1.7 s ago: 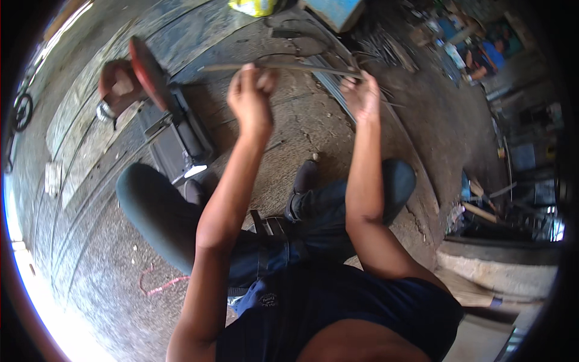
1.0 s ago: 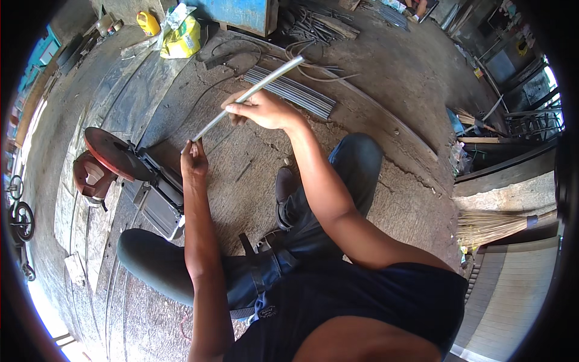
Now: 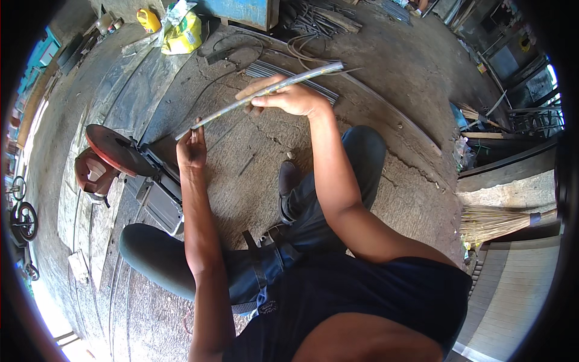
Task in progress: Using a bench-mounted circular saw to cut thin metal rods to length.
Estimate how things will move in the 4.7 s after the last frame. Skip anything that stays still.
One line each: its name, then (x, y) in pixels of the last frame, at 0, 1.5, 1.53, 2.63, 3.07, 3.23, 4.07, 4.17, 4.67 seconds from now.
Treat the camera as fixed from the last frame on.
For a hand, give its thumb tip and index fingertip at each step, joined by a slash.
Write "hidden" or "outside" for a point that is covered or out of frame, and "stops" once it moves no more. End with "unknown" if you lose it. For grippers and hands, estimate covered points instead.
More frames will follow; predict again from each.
short metal rod: (256, 94) (211, 87) (210, 86) (244, 75) (220, 93) (215, 96) (267, 63) (277, 59) (290, 69)
left hand: (189, 130)/(193, 125) (181, 101)/(181, 97) (184, 96)/(185, 92) (178, 109)/(184, 103) (180, 102)/(181, 103) (187, 96)/(187, 97) (45, 118)/(48, 118) (45, 138)/(49, 142) (62, 180)/(63, 188)
right hand: (254, 105)/(239, 99) (286, 62)/(280, 63) (287, 62)/(282, 63) (273, 65)/(267, 57) (279, 79)/(280, 79) (261, 88)/(263, 77) (275, 69)/(278, 69) (284, 66)/(287, 66) (297, 73)/(300, 74)

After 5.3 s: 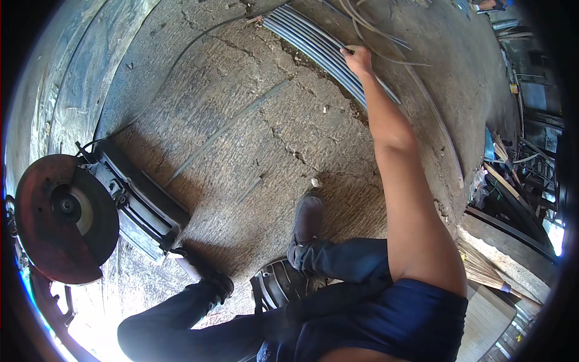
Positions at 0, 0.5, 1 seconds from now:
right hand: (342, 49)/(345, 48) (343, 51)/(341, 48) (328, 57)/(334, 47)

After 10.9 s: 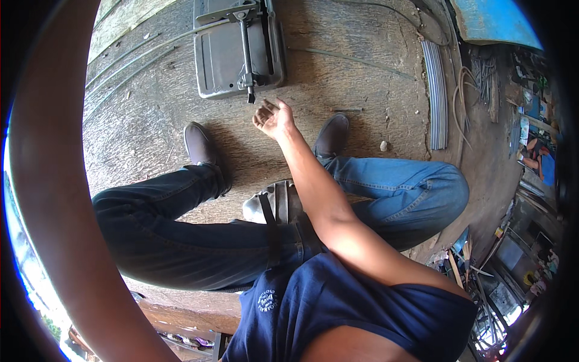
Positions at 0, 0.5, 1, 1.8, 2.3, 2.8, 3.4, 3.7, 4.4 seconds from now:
long thin metal rod: (140, 54) (140, 54) (140, 54) (148, 51) (180, 36) (180, 40) (218, 22) (220, 24) (221, 29)
right hand: (277, 98)/(264, 104) (269, 102)/(260, 101) (279, 87)/(276, 91) (304, 63)/(301, 63) (293, 68)/(290, 68) (284, 59)/(281, 62) (286, 8)/(282, 12) (299, 10)/(299, 13) (353, 24)/(349, 27)

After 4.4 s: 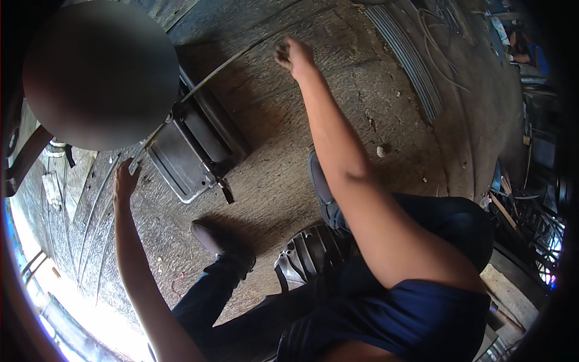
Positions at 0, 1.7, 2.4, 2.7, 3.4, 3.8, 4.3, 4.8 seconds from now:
short metal rod: (321, 72) (260, 45) stops
long thin metal rod: (165, 124) (187, 97) (183, 98) stops
left hand: (138, 167)/(131, 157) (159, 172)/(159, 172) (161, 169)/(158, 171) stops
right hand: (286, 38)/(284, 43) (277, 31)/(275, 33) stops

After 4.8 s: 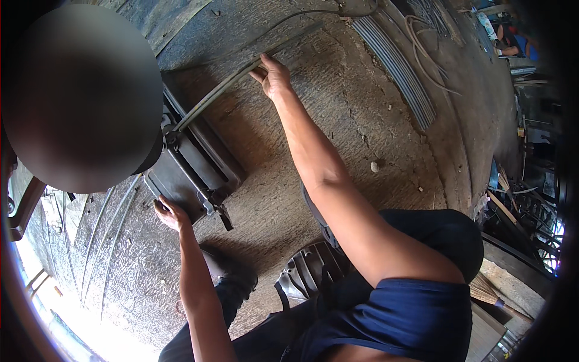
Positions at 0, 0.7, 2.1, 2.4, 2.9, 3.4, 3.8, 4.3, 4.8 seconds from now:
long thin metal rod: (175, 129) (175, 129) (151, 160) (150, 161) (149, 162) (150, 161) (153, 159) (149, 161) (142, 171)
right hand: (262, 54)/(260, 56) (263, 53)/(260, 55) (267, 51)/(265, 53) (267, 50)/(266, 52) (270, 49)/(269, 51) (271, 48)/(271, 50) (275, 47)/(275, 48) (270, 47)/(271, 47) (267, 50)/(268, 50)

